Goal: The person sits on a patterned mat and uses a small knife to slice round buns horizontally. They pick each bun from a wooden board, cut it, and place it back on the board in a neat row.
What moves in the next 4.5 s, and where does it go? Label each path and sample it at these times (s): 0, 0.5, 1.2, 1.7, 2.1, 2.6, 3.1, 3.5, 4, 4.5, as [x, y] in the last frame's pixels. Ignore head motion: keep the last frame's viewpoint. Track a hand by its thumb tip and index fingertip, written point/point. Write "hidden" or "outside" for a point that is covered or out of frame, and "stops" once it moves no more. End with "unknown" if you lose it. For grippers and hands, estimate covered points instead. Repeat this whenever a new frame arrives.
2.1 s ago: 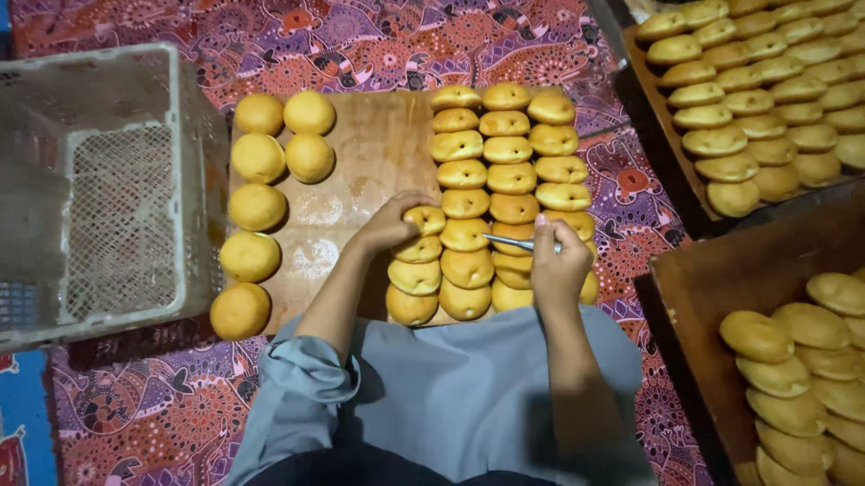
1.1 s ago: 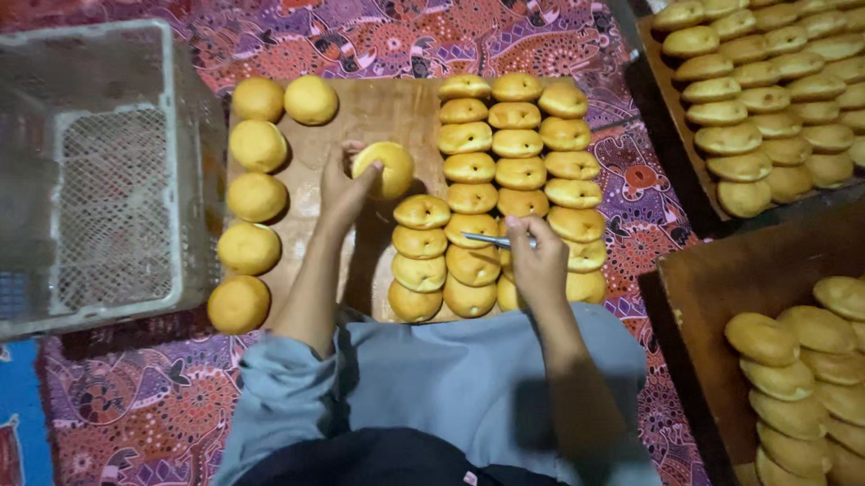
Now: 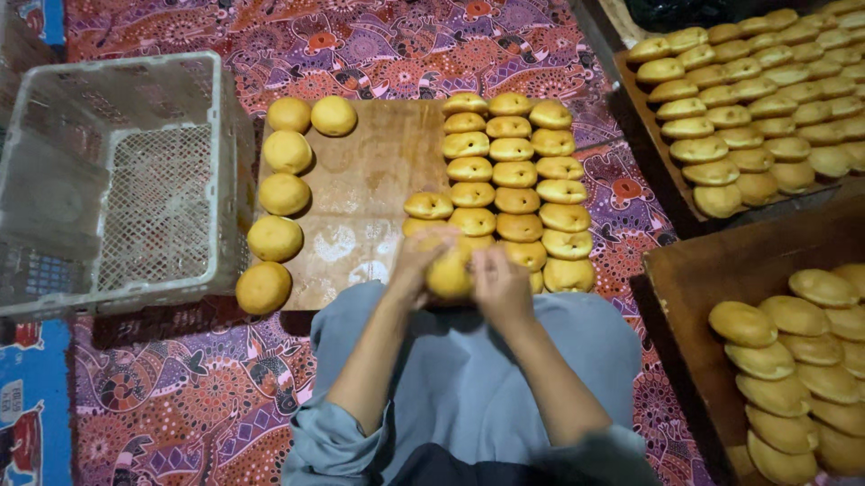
small metal knife: [483, 251] [486, 269] [490, 266] [501, 252] [509, 241] [520, 228] [482, 199] [456, 183] [449, 184] [469, 190]
round golden bun: [451, 271] [452, 273] [455, 269] [447, 270] [455, 253] [423, 171] [434, 179] [430, 178] stops
left hand: [446, 236]/[454, 228] [457, 239]/[467, 235] [449, 237]/[460, 236] [443, 241]/[450, 239] [470, 289]/[456, 229] [423, 184]/[427, 159] [430, 200]/[431, 165] [426, 197]/[430, 169] stops
right hand: [479, 251]/[483, 259] [472, 246]/[475, 257] [478, 239]/[482, 252] [462, 242]/[467, 256] [475, 227]/[479, 241] [544, 206]/[533, 228] [483, 198]/[493, 196] [456, 189]/[461, 179] [452, 187]/[458, 178] [436, 196]/[439, 185]

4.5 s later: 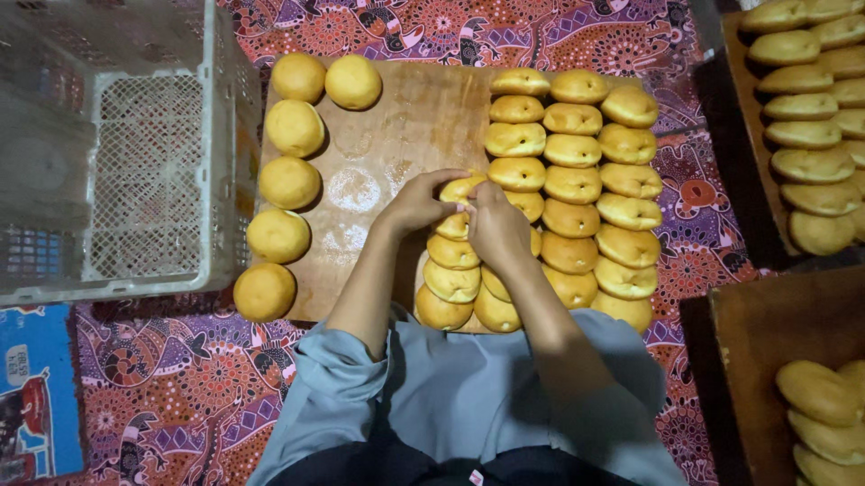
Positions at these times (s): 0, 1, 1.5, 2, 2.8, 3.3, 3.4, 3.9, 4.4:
small metal knife: [514, 211] [561, 232] [529, 295] [525, 293] [519, 292] [537, 282] [549, 280] [597, 260] [592, 260]
round golden bun: [278, 235] [313, 225] [454, 282] [477, 314] [479, 315] [498, 292] [515, 294] [461, 157] [475, 159]
left hand: [464, 210]/[468, 176] [332, 228]/[275, 196] [431, 247]/[429, 228] [493, 282]/[497, 266] [471, 263]/[484, 255] [518, 307]/[488, 245] [516, 324]/[504, 242] [449, 166]/[464, 139] [416, 134]/[402, 103]
right hand: [472, 209]/[477, 195] [571, 235]/[582, 232] [543, 290]/[543, 296] [504, 290]/[512, 298] [493, 276]/[494, 294] [528, 253]/[528, 270] [541, 256]/[539, 266] [638, 244]/[619, 266] [627, 236]/[609, 256]

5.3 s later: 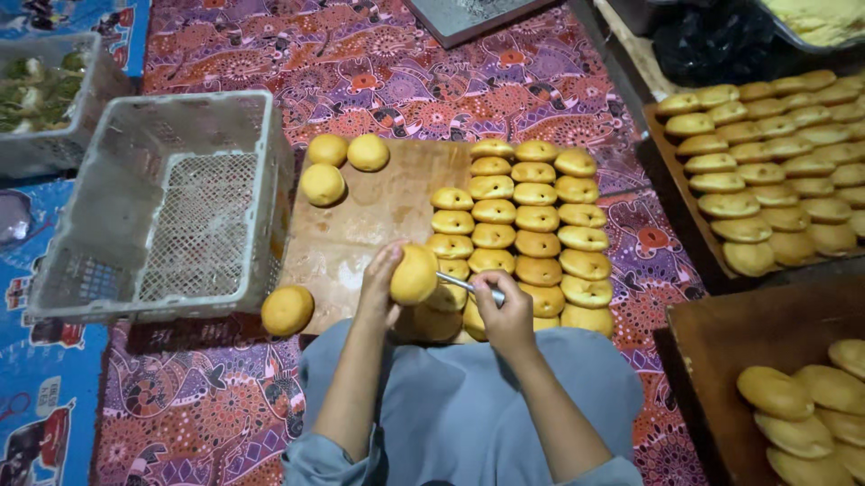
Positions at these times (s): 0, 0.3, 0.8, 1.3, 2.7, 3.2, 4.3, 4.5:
small metal knife: [469, 286] [457, 296] [471, 297] [477, 298] [516, 276] [563, 270] [495, 263] [486, 275]
round golden bun: [412, 274] [425, 283] [445, 303] [449, 306] [440, 253] [441, 183] [450, 178] [450, 178]
round golden bun: [323, 184] [323, 184] [323, 184] [323, 184] [323, 184] [323, 184] [421, 226] [437, 271]
left hand: [397, 249]/[405, 242] [421, 260]/[426, 251] [447, 267]/[457, 266] [443, 274]/[452, 271] [445, 271]/[441, 228] [432, 183]/[445, 166] [406, 219]/[398, 210] [430, 265]/[430, 239]
right hand: [477, 282]/[476, 282] [466, 290]/[471, 293] [458, 279]/[462, 292] [461, 281]/[462, 292] [539, 259]/[531, 269] [589, 255]/[578, 270] [499, 267]/[499, 267] [495, 273]/[494, 275]

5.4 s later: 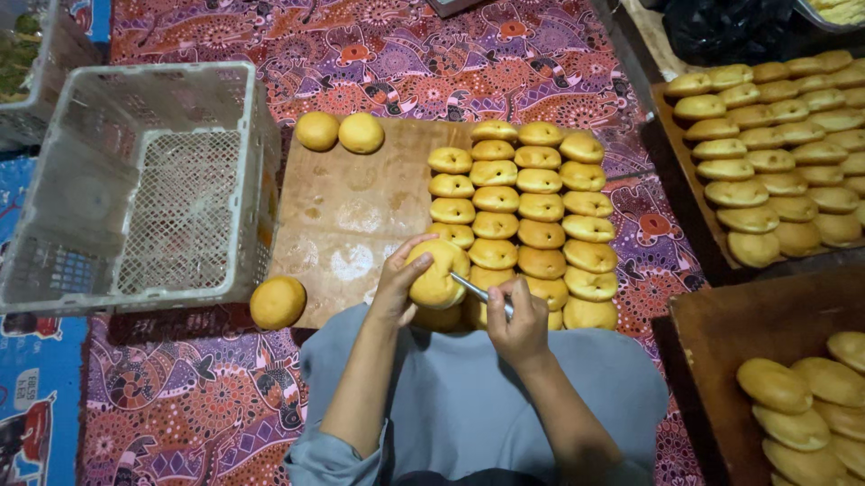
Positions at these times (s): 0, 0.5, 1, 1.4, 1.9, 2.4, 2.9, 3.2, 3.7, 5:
small metal knife: [480, 293] [486, 293] [492, 294] [496, 294] [501, 287] [495, 285] [523, 281] [541, 279] [560, 270] [574, 275]
round golden bun: [438, 274] [453, 288] [456, 291] [457, 292] [458, 295] [456, 291] [457, 275] [455, 278] [438, 200] [453, 133]
left hand: [429, 257]/[435, 237] [461, 275]/[464, 253] [460, 265]/[471, 258] [455, 260]/[469, 256] [460, 267]/[468, 260] [451, 259]/[465, 257] [481, 305]/[451, 248] [463, 313]/[458, 247] [442, 222]/[435, 187] [355, 124]/[331, 108]
right hand: [492, 288]/[500, 296] [473, 285]/[482, 293] [479, 275]/[486, 290] [487, 274]/[490, 285] [478, 273]/[479, 284] [472, 265]/[477, 282] [482, 250]/[486, 264] [569, 252]/[561, 269] [588, 251]/[582, 269] [604, 258]/[597, 273]

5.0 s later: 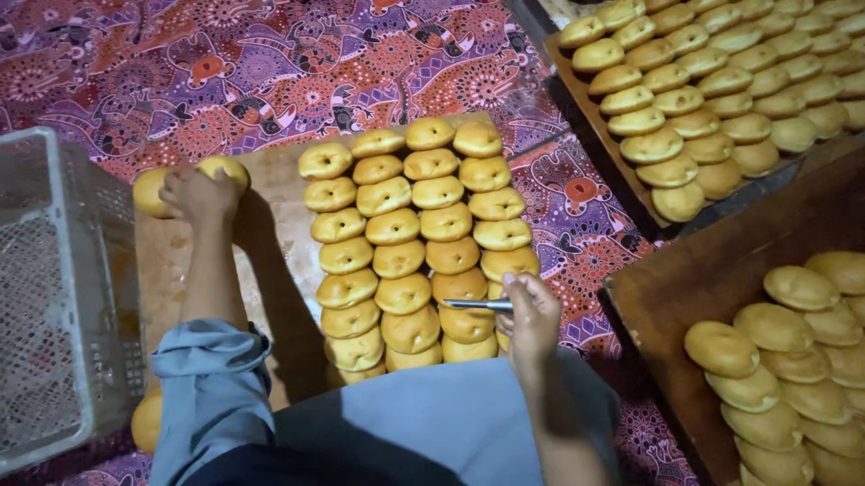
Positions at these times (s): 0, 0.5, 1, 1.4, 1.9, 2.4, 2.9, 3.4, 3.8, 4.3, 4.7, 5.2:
small metal knife: [482, 304] [424, 348] [380, 362] [369, 415] [393, 405] hidden hidden hidden hidden [432, 336] [418, 344] [398, 350]
round golden bun: [223, 177] [250, 217] [316, 370] [319, 400] [351, 396] [380, 381] [386, 371] [369, 378] [353, 382] [307, 352] [313, 365] [302, 369]
left hand: [223, 172]/[188, 162] [255, 224]/[215, 213] [286, 356]/[293, 333] [302, 383]/[310, 346] [349, 377]/[357, 350] [362, 356]/[377, 340] [367, 344]/[378, 333] [345, 349]/[362, 340] [370, 429]/[345, 347] [324, 398]/[306, 332] [312, 404]/[319, 348] [264, 383]/[218, 345]
right hand: [509, 278]/[505, 296] [426, 343]/[432, 344] [388, 365]/[385, 359] [382, 413]/[390, 410] [393, 386]/[406, 398] [393, 359]/[407, 372] [383, 352]/[395, 367] [359, 357]/[371, 366] [356, 355]/[362, 358] [441, 308]/[448, 317] [426, 316]/[432, 325] [402, 321]/[412, 327]

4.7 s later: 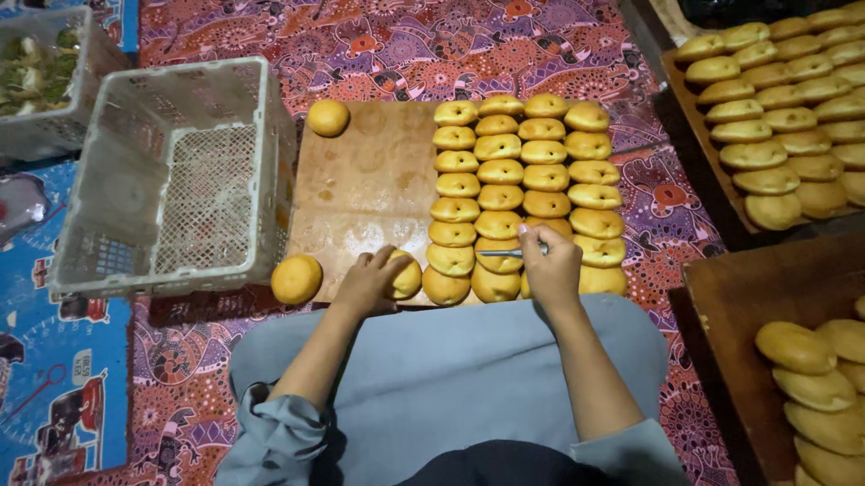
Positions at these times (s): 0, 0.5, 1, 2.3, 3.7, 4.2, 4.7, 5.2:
small metal knife: [508, 252] [491, 253] [456, 261] [467, 269] hidden hidden [468, 266] [530, 248]
round golden bun: [296, 278] [296, 278] [318, 257] [433, 263] [446, 271] [445, 273] [428, 268] [406, 255]
left hand: [392, 306]/[410, 258] [358, 278]/[329, 238] [331, 256]/[294, 244] [438, 248]/[441, 228] [444, 243]/[453, 238] [429, 245]/[442, 240] [438, 296]/[436, 240] [396, 270]/[416, 238]
right hand: [523, 226]/[523, 240] [502, 225]/[505, 238] [462, 243]/[465, 246] [469, 254]/[477, 265] [465, 241]/[469, 254] [452, 241]/[461, 255] [484, 238]/[484, 243] [546, 221]/[548, 240]

